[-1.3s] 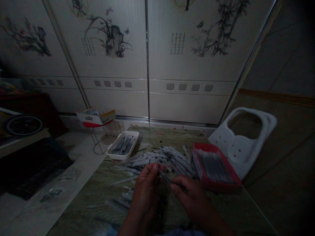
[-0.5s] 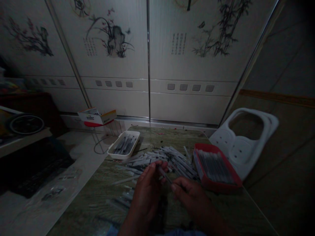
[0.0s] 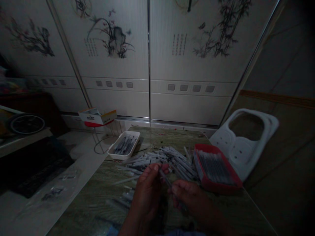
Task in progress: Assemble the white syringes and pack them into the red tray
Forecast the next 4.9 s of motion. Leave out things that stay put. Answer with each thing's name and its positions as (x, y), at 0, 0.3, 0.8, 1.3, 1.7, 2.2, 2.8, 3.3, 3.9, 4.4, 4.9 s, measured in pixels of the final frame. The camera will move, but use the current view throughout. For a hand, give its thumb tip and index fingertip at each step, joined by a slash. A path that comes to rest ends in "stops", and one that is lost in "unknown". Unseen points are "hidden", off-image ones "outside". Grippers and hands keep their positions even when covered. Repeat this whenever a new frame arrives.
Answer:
translucent white pen: (167, 182) (166, 181) (165, 178) (167, 183) (165, 179) (172, 176) (145, 168) (138, 167) stops
left hand: (158, 166)/(160, 167) (157, 166)/(158, 168) (157, 166)/(157, 168) (159, 167)/(159, 167) (157, 166)/(156, 168) (170, 172)/(172, 172) (137, 162)/(137, 165) (133, 164)/(135, 166) (132, 165)/(134, 166) (133, 165)/(134, 166) (134, 165)/(135, 165)
right hand: (172, 185)/(171, 197) (171, 187)/(173, 193) (168, 187)/(172, 191) (174, 186)/(169, 200) (171, 185)/(171, 192) (175, 180)/(173, 189) (180, 178)/(177, 174) (170, 172)/(166, 169) (162, 170)/(161, 169) (167, 172)/(164, 172) (170, 185)/(161, 182)

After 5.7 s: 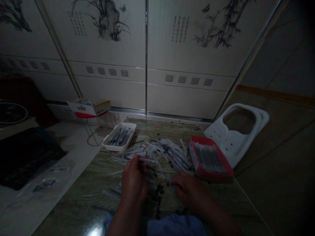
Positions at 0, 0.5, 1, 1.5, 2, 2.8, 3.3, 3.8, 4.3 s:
translucent white pen: (143, 160) (150, 161) (158, 164) (159, 164) (160, 164) (163, 166) (164, 166) (167, 167) (177, 169)
clear pen cap: (171, 182) (171, 179) (171, 173) (171, 173) (170, 170) (172, 169) (171, 169) (175, 171) hidden
left hand: (138, 156)/(140, 157) (144, 155)/(144, 158) (152, 155)/(151, 161) (154, 156)/(154, 161) (158, 158)/(157, 164) (162, 160)/(160, 165) (163, 160)/(161, 166) (160, 158)/(160, 158) (175, 177)/(182, 166)
right hand: (178, 188)/(173, 188) (178, 186)/(175, 184) (174, 177)/(172, 176) (174, 176)/(172, 175) (173, 174)/(170, 174) (176, 173)/(172, 173) (176, 173)/(173, 174) (174, 172)/(169, 167) (181, 173)/(175, 169)

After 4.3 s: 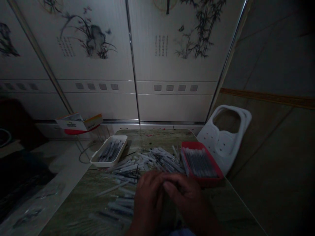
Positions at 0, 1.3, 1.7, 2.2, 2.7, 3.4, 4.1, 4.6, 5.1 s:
translucent white pen: (164, 181) (207, 162) (207, 163) (207, 162) (205, 161) hidden hidden hidden hidden
translucent white pen: hidden hidden hidden hidden hidden hidden hidden (179, 188) (165, 184)
left hand: (164, 189)/(170, 177) (154, 178)/(153, 169) (153, 177)/(152, 169) (150, 176)/(150, 168) (149, 175)/(148, 168) (136, 170)/(136, 167) (141, 170)/(141, 168) (145, 171)/(145, 169) (164, 180)/(165, 185)
right hand: (166, 185)/(161, 181) (212, 167)/(209, 165) (213, 168)/(210, 173) (213, 166)/(209, 163) (208, 169)/(207, 176) (182, 185)/(180, 188) (186, 194)/(186, 197) (183, 191)/(184, 195) (173, 191)/(173, 194)

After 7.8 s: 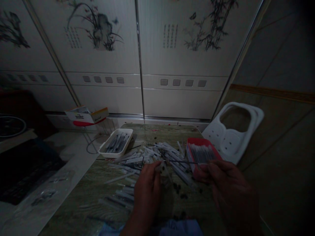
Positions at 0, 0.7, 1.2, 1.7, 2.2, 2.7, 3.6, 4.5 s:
translucent white pen: (161, 169) (162, 171) (165, 174) (165, 174) (165, 174) (170, 179) (173, 183) (172, 182)
thin black ink refill: (187, 163) (181, 171) (181, 163) hidden hidden hidden hidden hidden
small black pen tip: hidden hidden hidden (184, 196) (183, 195) (179, 187) stops
left hand: (158, 171)/(162, 164) (157, 178)/(162, 164) (160, 177)/(165, 165) (159, 175)/(163, 164) (159, 176)/(164, 164) (160, 181)/(169, 167) (165, 185)/(172, 172) (164, 185)/(171, 171)
right hand: (209, 165)/(208, 164) (206, 172)/(204, 169) (193, 170)/(188, 167) (193, 194)/(190, 195) (191, 198)/(186, 197) (184, 190)/(184, 191) (186, 193)/(185, 193) (183, 189)/(183, 191)

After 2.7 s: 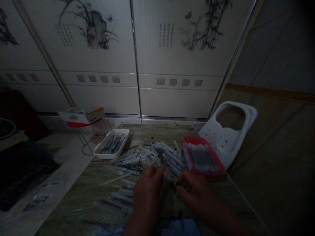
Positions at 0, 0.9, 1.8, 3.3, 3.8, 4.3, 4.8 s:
left hand: (157, 181)/(166, 167) (162, 186)/(169, 172) stops
right hand: (181, 190)/(180, 191) (183, 193)/(182, 193) (179, 189)/(179, 191) (175, 179)/(181, 190) (173, 179)/(181, 190) (176, 177)/(180, 189) (176, 179)/(179, 188)

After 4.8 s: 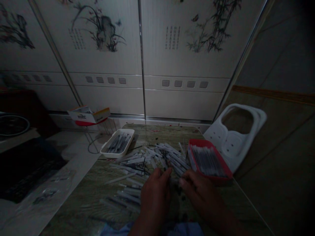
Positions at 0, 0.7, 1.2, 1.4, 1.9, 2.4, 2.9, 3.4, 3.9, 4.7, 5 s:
translucent white pen: (175, 179) (175, 179) (176, 175) (169, 175) (165, 176) (166, 173) (160, 172) (153, 170) (154, 169) (156, 169) (158, 170)
clear pen cap: hidden hidden hidden hidden hidden hidden hidden (167, 184) (168, 185) (174, 176) (173, 174)
left hand: (166, 184)/(172, 170) (167, 186)/(173, 170) (171, 177)/(174, 169) (167, 170)/(169, 165) (151, 163)/(154, 161) (152, 164)/(155, 162) (152, 163)/(153, 161) (147, 162)/(147, 161) (147, 162)/(147, 162) (148, 162)/(148, 162) (150, 163)/(151, 163)
right hand: (182, 180)/(185, 190) (181, 181)/(187, 193) (184, 176)/(187, 190) (177, 180)/(178, 189) (175, 185)/(178, 193) (181, 179)/(181, 193) (177, 180)/(175, 188) (179, 197)/(168, 191) (173, 196)/(170, 196) (179, 173)/(181, 175) (179, 173)/(181, 174)

